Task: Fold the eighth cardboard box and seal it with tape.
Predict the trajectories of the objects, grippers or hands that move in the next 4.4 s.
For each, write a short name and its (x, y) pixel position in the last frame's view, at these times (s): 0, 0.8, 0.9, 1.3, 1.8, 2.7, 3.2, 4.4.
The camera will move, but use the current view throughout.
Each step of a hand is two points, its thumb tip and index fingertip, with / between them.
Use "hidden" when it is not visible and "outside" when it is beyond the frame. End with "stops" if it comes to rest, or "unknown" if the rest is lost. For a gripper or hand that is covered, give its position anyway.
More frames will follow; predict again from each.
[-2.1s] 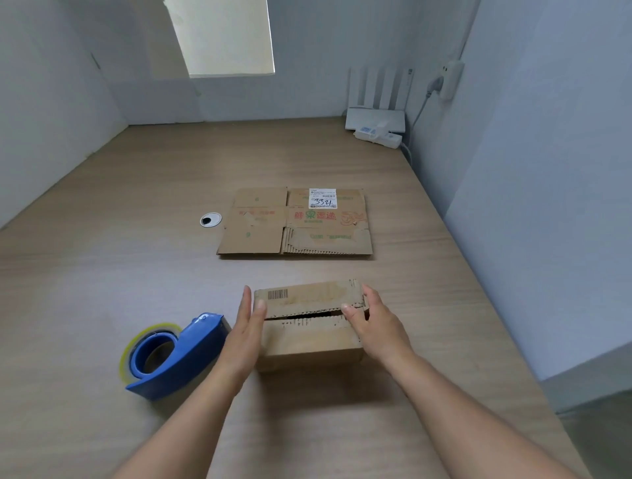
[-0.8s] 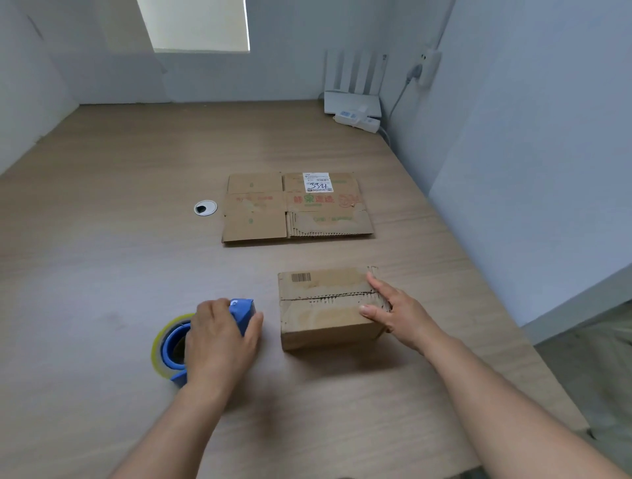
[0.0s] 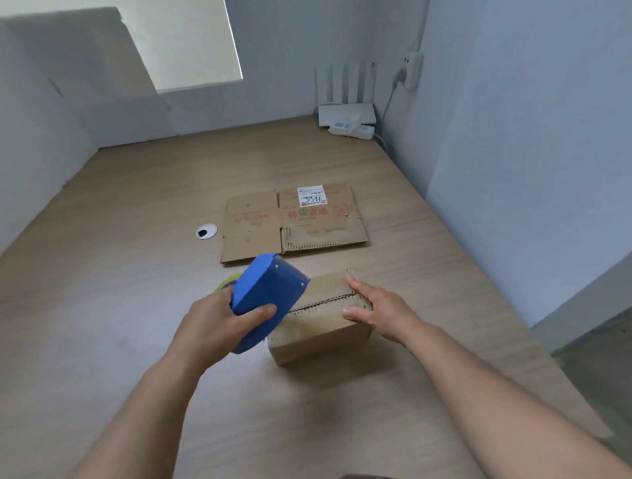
small brown cardboard box: (321, 316) (344, 312) stops
blue tape dispenser with tape roll: (259, 301) (295, 319) (296, 317) (294, 309) (257, 311) (275, 315) (278, 318) (277, 304)
left hand: (269, 305)/(256, 302) (308, 331)/(290, 313) (307, 329)/(290, 312) (313, 290)/(286, 299) (287, 285)/(253, 293) (296, 285)/(260, 302) (294, 286)/(260, 307) (304, 280)/(272, 289)
right hand: (344, 312)/(347, 275) (335, 298)/(322, 285) (333, 296)/(332, 297) (338, 286)/(340, 294) (360, 281)/(363, 295) (372, 276)/(371, 291) (371, 270)/(366, 277) (372, 274)/(371, 289)

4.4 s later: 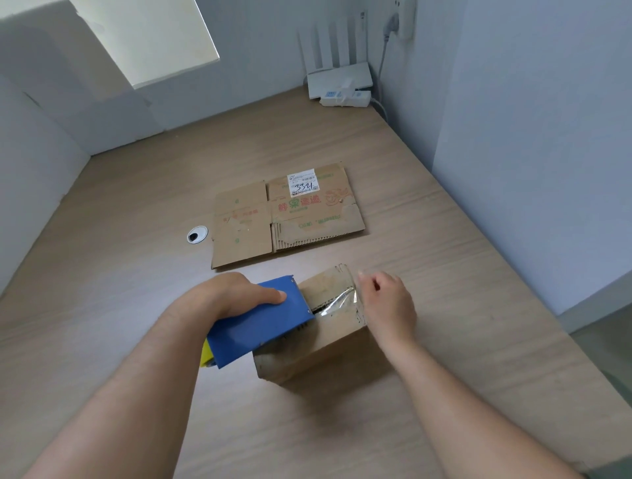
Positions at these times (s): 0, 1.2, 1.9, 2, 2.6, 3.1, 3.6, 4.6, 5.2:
small brown cardboard box: (318, 326) (268, 341) (279, 343) (280, 342) (282, 337) (288, 338) (288, 342) (273, 321) (283, 319)
blue tape dispenser with tape roll: (255, 324) (177, 391) (166, 355) (170, 356) (175, 363) (175, 363) (175, 363) (172, 354) (201, 389)
left hand: (285, 292)/(251, 305) (204, 355)/(185, 378) (192, 353)/(178, 359) (190, 353)/(176, 360) (265, 311)/(268, 342) (259, 342)/(231, 320) (309, 379)/(263, 379) (207, 348)/(186, 368) (198, 421)/(217, 383)
right hand: (365, 273)/(365, 291) (342, 280)/(343, 294) (347, 287)/(347, 299) (347, 286)/(347, 299) (302, 297)/(353, 292) (325, 270)/(337, 290) (282, 339)/(293, 294) (291, 356)/(285, 305) (242, 337)/(234, 311)

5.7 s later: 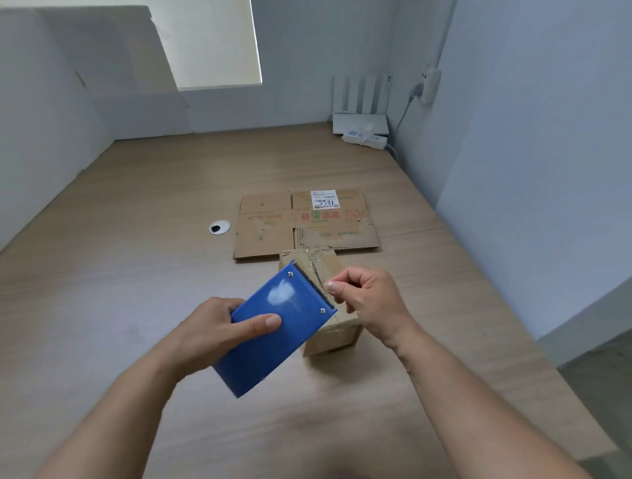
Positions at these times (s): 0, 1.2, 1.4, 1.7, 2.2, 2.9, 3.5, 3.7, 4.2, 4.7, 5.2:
small brown cardboard box: (324, 299) (324, 299) (324, 299) (319, 299) (313, 303) (306, 297) (303, 296) (304, 296) (304, 298) (301, 299) (326, 303)
blue tape dispenser with tape roll: (274, 331) (249, 362) (252, 360) (233, 365) (201, 324) (207, 350) stops
left hand: (277, 322)/(266, 330) (274, 327)/(236, 344) (276, 326)/(239, 341) (262, 326)/(223, 347) (257, 317)/(248, 313) (276, 321)/(249, 298) (297, 311)/(271, 288) (304, 322)/(288, 284) (286, 341)/(290, 287) (288, 330)/(285, 288) (304, 297)/(281, 267)
right hand: (328, 284)/(329, 292) (360, 311)/(364, 326) (373, 316)/(377, 319) (347, 307)/(354, 320) (344, 309)/(350, 323) (336, 304)/(340, 292) (314, 307)/(326, 278) (314, 326)/(314, 282) (351, 321)/(321, 296) (338, 344)/(329, 313) (342, 312)/(354, 278)

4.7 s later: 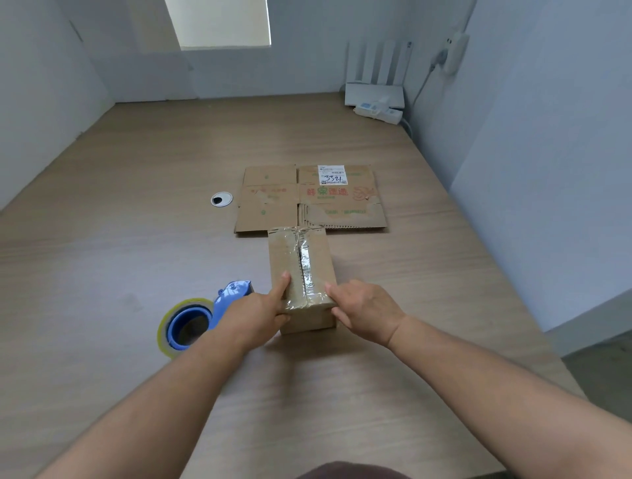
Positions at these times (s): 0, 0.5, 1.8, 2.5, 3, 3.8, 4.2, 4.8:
small brown cardboard box: (302, 278) (328, 283) (330, 276) (323, 278) (330, 278) stops
blue tape dispenser with tape roll: (202, 319) (202, 319) (202, 319) (206, 313) (273, 300) (202, 319) (223, 324) (258, 327)
left hand: (288, 309)/(286, 265) (305, 276)/(283, 243) (296, 290)/(279, 288) (235, 314)/(214, 329) (271, 326)/(273, 310) (230, 310)/(213, 314) (259, 290)/(213, 316) (283, 300)/(245, 306)
right hand: (338, 325)/(331, 293) (344, 293)/(359, 259) (337, 309)/(327, 277) (325, 314)/(326, 280) (308, 274)/(306, 251) (397, 265)/(400, 282) (388, 289)/(391, 305) (370, 299)/(377, 309)

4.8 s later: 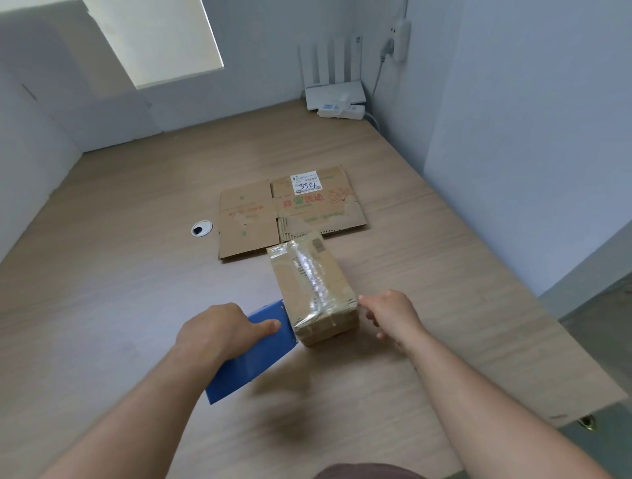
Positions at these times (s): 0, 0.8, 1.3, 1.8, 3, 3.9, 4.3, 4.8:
small brown cardboard box: (313, 287) (316, 290) (309, 289) (308, 288) (303, 293) (302, 295) (309, 294) (318, 269)
blue tape dispenser with tape roll: (251, 353) (226, 339) (205, 350) (207, 359) stops
left hand: (272, 319)/(236, 333) (258, 309)/(235, 323) (228, 351)/(209, 359) (294, 304)/(294, 314) (295, 333)/(285, 284) (306, 332)/(288, 290) (305, 300)/(268, 284) (257, 234)/(289, 242)
right hand: (360, 300)/(368, 308) (347, 289)/(354, 301) (336, 290)/(343, 292) (332, 287)/(345, 295) (358, 310)/(315, 283) (343, 343)/(333, 301) (328, 269)/(336, 272) (345, 198)/(328, 233)

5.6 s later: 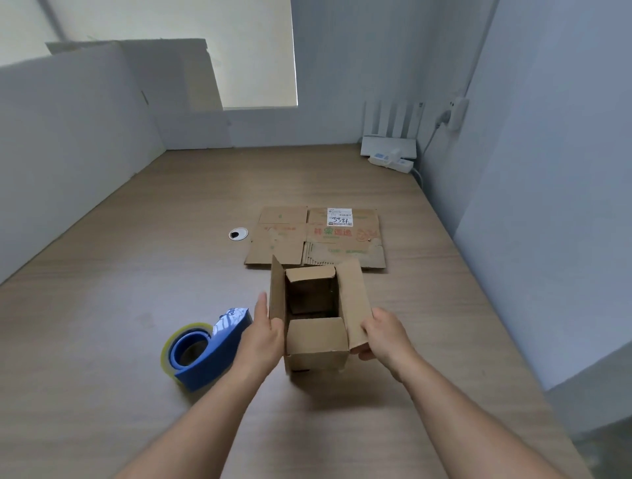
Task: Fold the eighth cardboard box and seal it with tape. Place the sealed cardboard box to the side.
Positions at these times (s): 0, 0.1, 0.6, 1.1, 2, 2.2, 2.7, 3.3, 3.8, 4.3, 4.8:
small brown cardboard box: (317, 316) (317, 317) (332, 323) (336, 326) (137, 337) outside outside outside outside outside hidden
left hand: (273, 318)/(263, 287) (275, 321)/(275, 279) (323, 362)/(306, 301) (331, 344)/(290, 285) (69, 384)/(88, 410) outside outside outside outside outside (147, 359)/(139, 336)
right hand: (366, 322)/(354, 324) (367, 321)/(355, 309) (343, 298)/(364, 254) (350, 273)/(368, 267) (190, 336)/(179, 337) (43, 399)/(27, 408) outside outside outside outside (219, 342)/(217, 321)

